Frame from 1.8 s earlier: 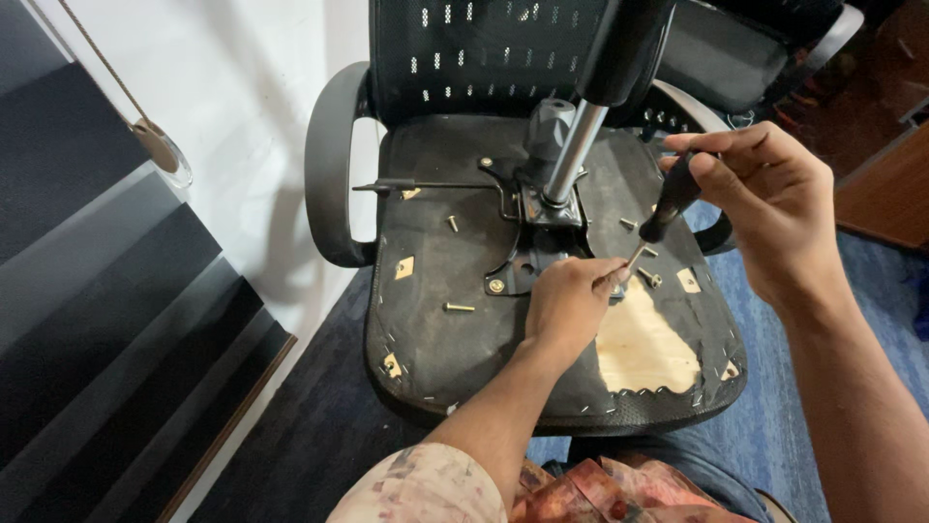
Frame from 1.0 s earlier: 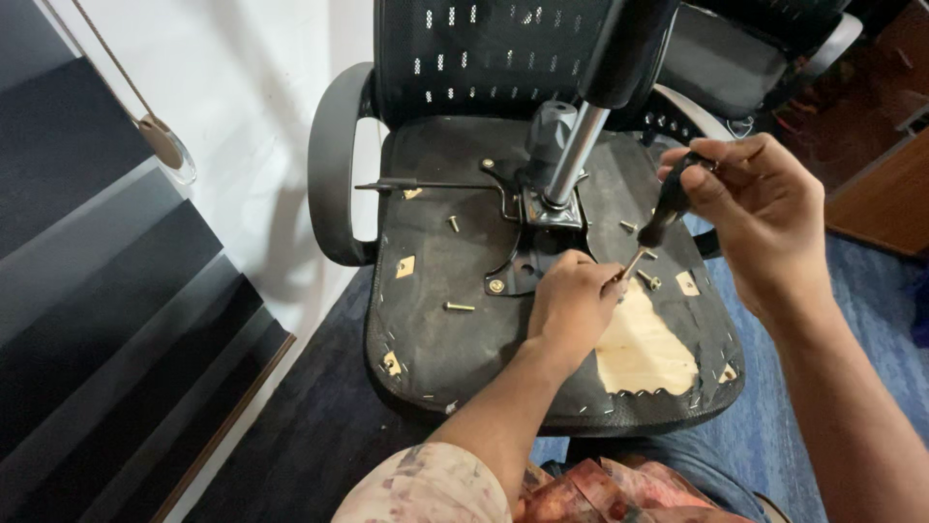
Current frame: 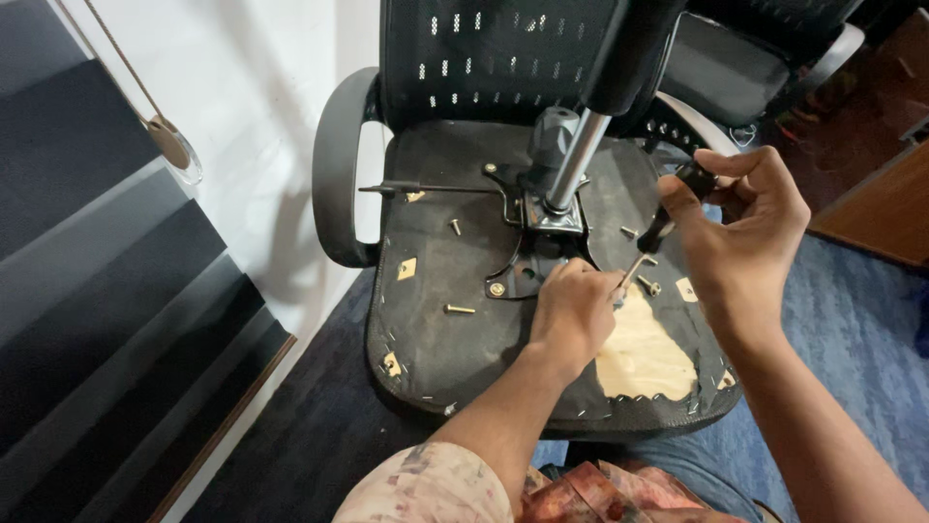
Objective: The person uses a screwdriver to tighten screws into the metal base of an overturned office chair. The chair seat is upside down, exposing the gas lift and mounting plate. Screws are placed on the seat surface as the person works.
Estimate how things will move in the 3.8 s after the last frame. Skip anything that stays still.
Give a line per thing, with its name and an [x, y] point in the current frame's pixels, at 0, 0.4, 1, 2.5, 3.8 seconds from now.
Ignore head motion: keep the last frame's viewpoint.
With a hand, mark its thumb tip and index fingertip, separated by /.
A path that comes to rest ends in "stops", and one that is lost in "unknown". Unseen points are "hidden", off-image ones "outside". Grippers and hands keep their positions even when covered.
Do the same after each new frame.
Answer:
black-handled screwdriver: [658, 228] [650, 214] [522, 202] [514, 205] [521, 212]
left hand: [616, 292]/[624, 284] [610, 281]/[610, 278] [500, 261]/[499, 251] [504, 273]/[502, 258] [505, 282]/[501, 272]
right hand: [663, 179]/[698, 167] [688, 164]/[699, 144] [532, 160]/[542, 124] [522, 167]/[526, 138] [521, 159]/[540, 143]

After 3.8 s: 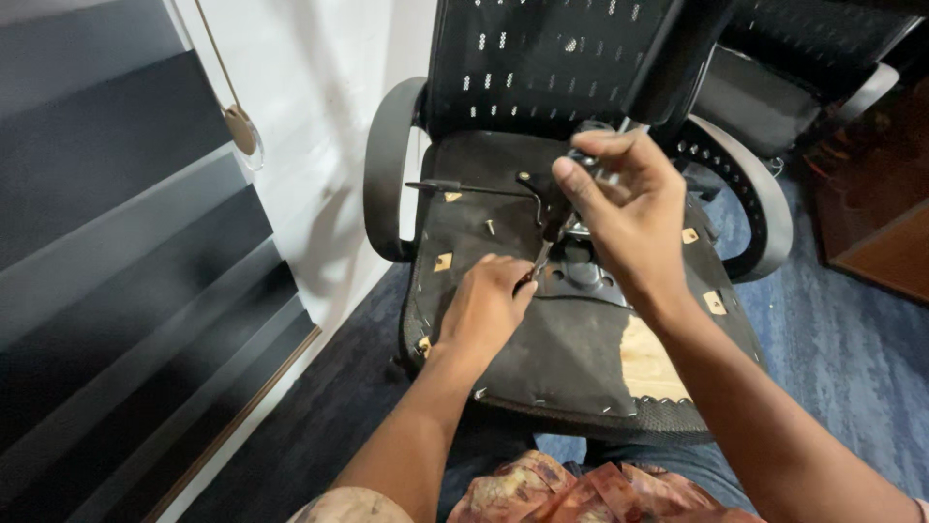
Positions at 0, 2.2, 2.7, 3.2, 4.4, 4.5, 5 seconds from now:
black-handled screwdriver: [559, 212] [584, 216] [580, 212] [578, 215] [583, 216] stops
right hand: [563, 164]/[581, 150] [612, 155]/[614, 150] [608, 150]/[616, 149] [603, 154]/[611, 151] [608, 164]/[618, 151] [605, 158]/[622, 151] [615, 162]/[629, 162]

